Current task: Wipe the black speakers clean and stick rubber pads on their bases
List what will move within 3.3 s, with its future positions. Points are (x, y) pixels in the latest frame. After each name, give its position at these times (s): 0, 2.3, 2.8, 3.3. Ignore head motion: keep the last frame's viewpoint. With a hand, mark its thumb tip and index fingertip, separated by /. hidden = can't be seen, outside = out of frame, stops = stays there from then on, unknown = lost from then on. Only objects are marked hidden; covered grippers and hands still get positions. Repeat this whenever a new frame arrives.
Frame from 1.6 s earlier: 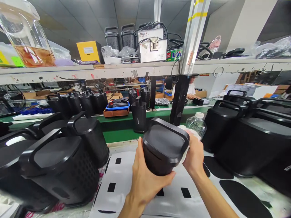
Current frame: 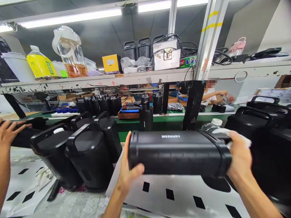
black speaker with handle: (278, 160) (278, 160) (208, 159) (165, 158)
white wiping cloth: (236, 137) outside outside (216, 155)
right hand: (235, 132)/(227, 139) outside unknown

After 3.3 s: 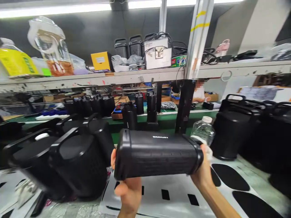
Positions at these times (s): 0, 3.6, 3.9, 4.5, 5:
black speaker with handle: (158, 155) (161, 162) (161, 163) (157, 165) (157, 165)
white wiping cloth: (206, 149) (141, 153) (138, 171) (175, 156) (175, 156)
left hand: (113, 187)/(120, 150) (139, 186)/(127, 153) unknown
right hand: (191, 145)/(183, 143) (132, 162)/(133, 152) (137, 189)/(132, 174) (172, 145)/(178, 156) (172, 146)/(178, 155)

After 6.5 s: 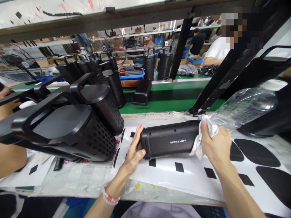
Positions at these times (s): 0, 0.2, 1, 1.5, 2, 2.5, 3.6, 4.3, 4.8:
black speaker with handle: (173, 140) (173, 141) (173, 140) (174, 141) (175, 140) (174, 141) (176, 137) (173, 143) (182, 145)
white wiping cloth: (203, 134) (204, 134) (204, 134) (211, 139) (146, 146) (204, 131) (155, 143) (207, 132) (150, 140)
left hand: (146, 149)/(142, 126) (145, 148)/(142, 126) (145, 149)/(142, 127) (143, 149)/(142, 128) (150, 153)/(140, 128) (154, 156)/(135, 126) (151, 157)/(138, 127) (152, 158)/(136, 127) (153, 161)/(143, 130)
right hand: (202, 124)/(204, 132) (203, 123)/(204, 132) (204, 123)/(204, 132) (219, 122)/(215, 128) (143, 169)/(137, 146) (191, 134)/(191, 125) (151, 152)/(147, 136) (200, 133)/(197, 123) (144, 148)/(144, 132)

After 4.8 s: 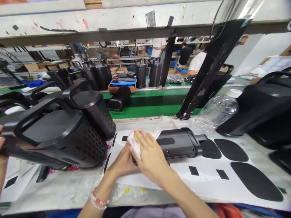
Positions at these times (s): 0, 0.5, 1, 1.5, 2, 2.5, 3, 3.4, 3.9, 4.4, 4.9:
black speaker with handle: (167, 145) (163, 145) (165, 145) (167, 147) (167, 147) (165, 145) (162, 150) stops
white wiping cloth: (138, 142) (163, 143) (188, 143) (213, 143) (214, 145) (202, 126) (155, 136) stops
left hand: (142, 163)/(133, 133) (144, 165)/(130, 131) (133, 141)/(133, 128) (134, 144)/(134, 130) (134, 145)/(131, 130) (145, 150)/(131, 130) stops

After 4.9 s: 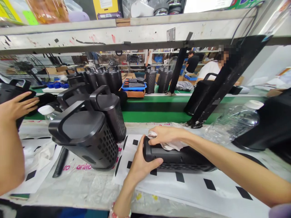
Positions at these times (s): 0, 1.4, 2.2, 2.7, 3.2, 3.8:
black speaker with handle: (178, 156) (177, 155) (170, 150) (172, 151) (171, 151) (166, 150)
white wiping cloth: (168, 142) (240, 162) (224, 138) (170, 139) (218, 150) (205, 138)
left hand: (160, 158)/(143, 135) (158, 156)/(144, 135) (152, 159)/(136, 135) (149, 158)/(135, 139) (151, 157)/(135, 139) (197, 164)/(184, 131)
right hand: (150, 144)/(154, 141) (238, 149)/(233, 156) (216, 137)/(210, 137) (165, 150)/(162, 138) (215, 144)/(204, 150) (199, 151)/(196, 137)

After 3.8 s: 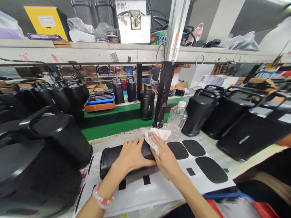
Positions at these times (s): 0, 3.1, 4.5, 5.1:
black speaker with handle: (130, 159) (130, 152) (130, 157) (129, 157)
white wiping cloth: (157, 137) (159, 149) (166, 152) (169, 159)
left hand: (155, 162)/(145, 135) (146, 162)/(145, 136) (150, 162)/(145, 137) (149, 159)/(144, 136)
right hand: (154, 150)/(152, 138) (156, 159)/(152, 151) (159, 153)/(160, 147) (169, 149)/(165, 144)

